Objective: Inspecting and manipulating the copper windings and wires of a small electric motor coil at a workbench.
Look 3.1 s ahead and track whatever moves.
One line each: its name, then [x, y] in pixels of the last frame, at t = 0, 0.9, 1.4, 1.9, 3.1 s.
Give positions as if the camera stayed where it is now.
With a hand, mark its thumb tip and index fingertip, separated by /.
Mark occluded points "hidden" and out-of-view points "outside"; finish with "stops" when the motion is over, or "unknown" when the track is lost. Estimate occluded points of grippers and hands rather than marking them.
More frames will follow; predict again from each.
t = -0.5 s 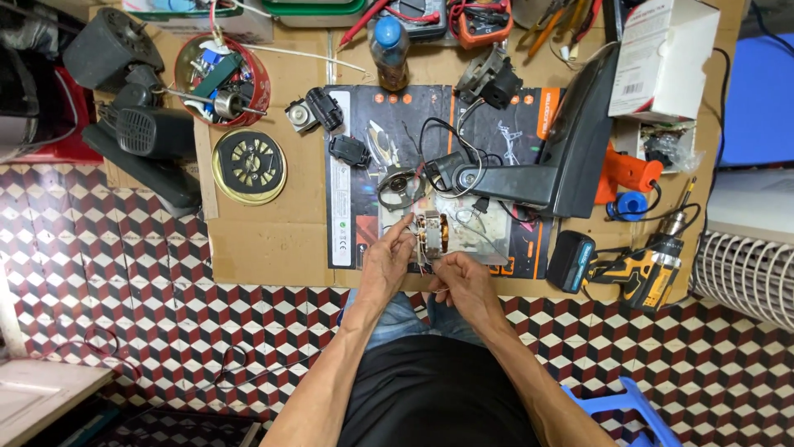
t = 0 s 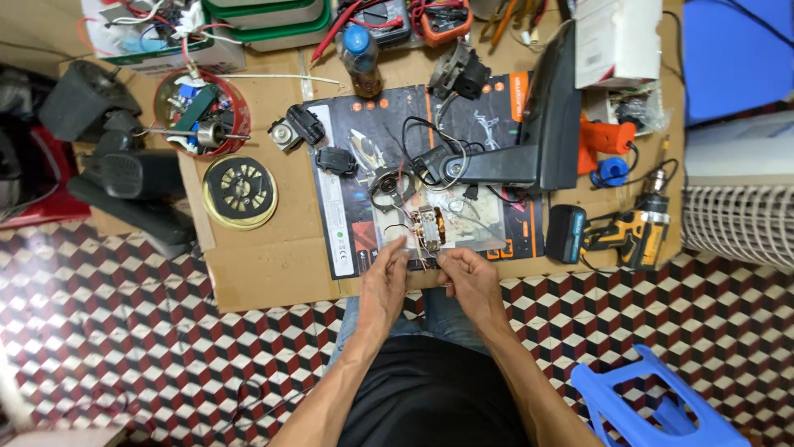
left hand: [404, 257]/[403, 238] [412, 250]/[415, 251] [417, 245]/[419, 236] stops
right hand: [441, 259]/[436, 263] [424, 264]/[422, 268] [426, 254]/[426, 265] stops

